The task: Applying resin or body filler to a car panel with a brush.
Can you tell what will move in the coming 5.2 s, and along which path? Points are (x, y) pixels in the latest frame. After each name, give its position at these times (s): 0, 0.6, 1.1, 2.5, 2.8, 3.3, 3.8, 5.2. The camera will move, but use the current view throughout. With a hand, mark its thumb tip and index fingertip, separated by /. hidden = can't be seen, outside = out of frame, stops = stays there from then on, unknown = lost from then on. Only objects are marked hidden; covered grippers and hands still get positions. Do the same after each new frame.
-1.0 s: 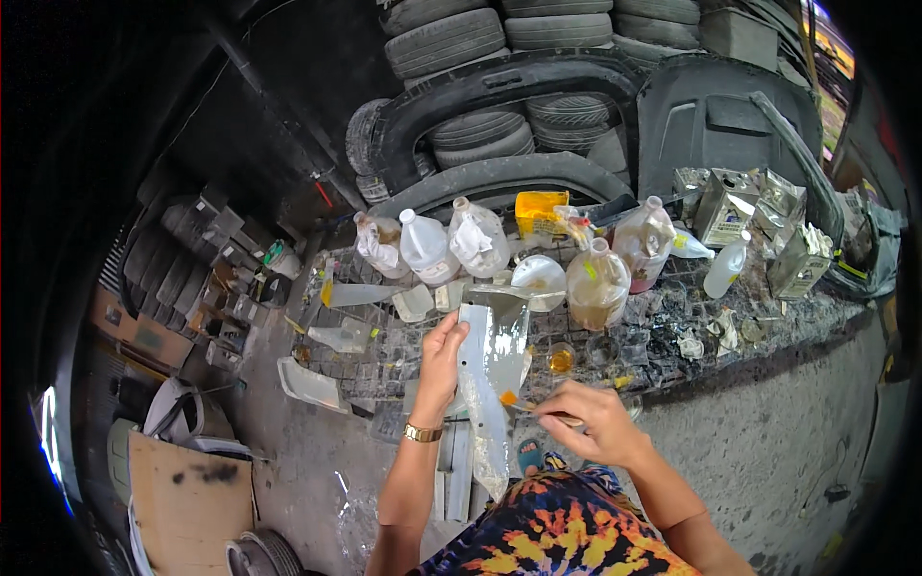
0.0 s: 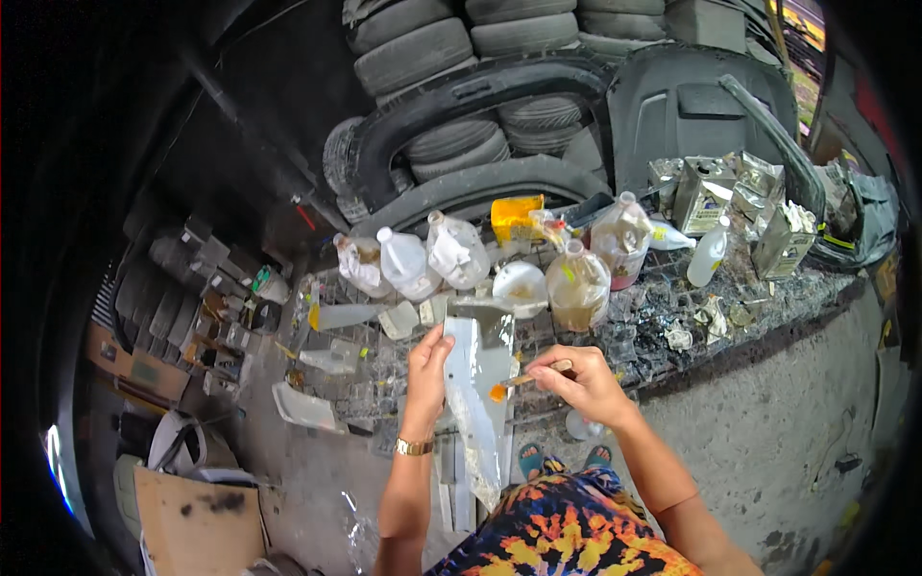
gray fiberglass car panel: (480, 392) (473, 405) (474, 412) (471, 430) (473, 429) (473, 427) (469, 426) (468, 432)
small brush with orange bristles: (524, 379) (544, 355) (543, 350) (533, 377) (539, 379) (537, 373) (547, 364) (539, 386)
left hand: (449, 341)/(456, 325) (442, 354)/(449, 345) (441, 363)/(447, 350) (449, 378)/(456, 355) (450, 377)/(458, 355) (452, 372)/(456, 349) (447, 379)/(453, 356) (449, 376)/(455, 360)
right hand: (536, 372)/(533, 371) (560, 369)/(558, 360) (554, 361)/(550, 352) (552, 398)/(539, 391) (559, 392)/(544, 382) (543, 379)/(541, 370) (555, 363)/(551, 354) (563, 408)/(551, 402)

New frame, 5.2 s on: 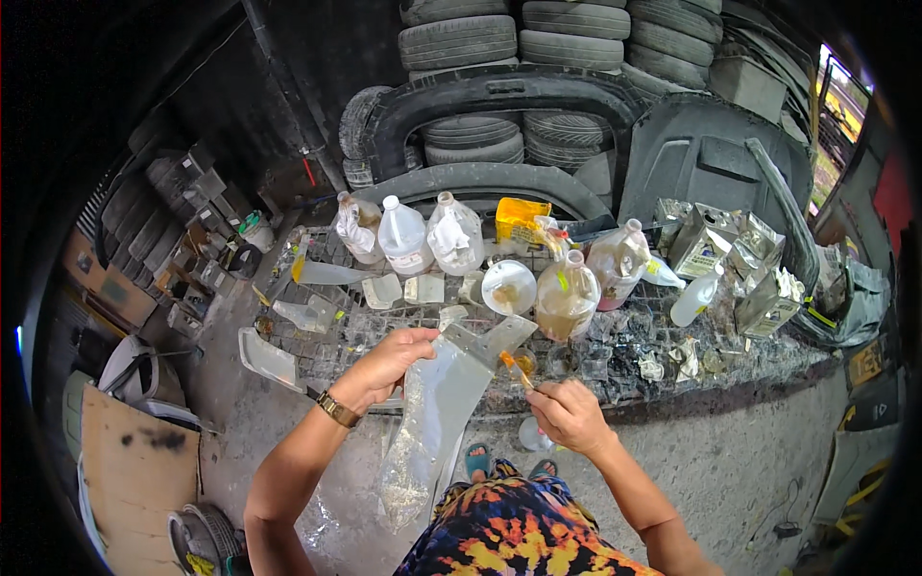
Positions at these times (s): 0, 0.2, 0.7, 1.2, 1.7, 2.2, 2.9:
small brush with orange bristles: (521, 379) (522, 398) (530, 392) (511, 379) (512, 380) (515, 380) (520, 386)

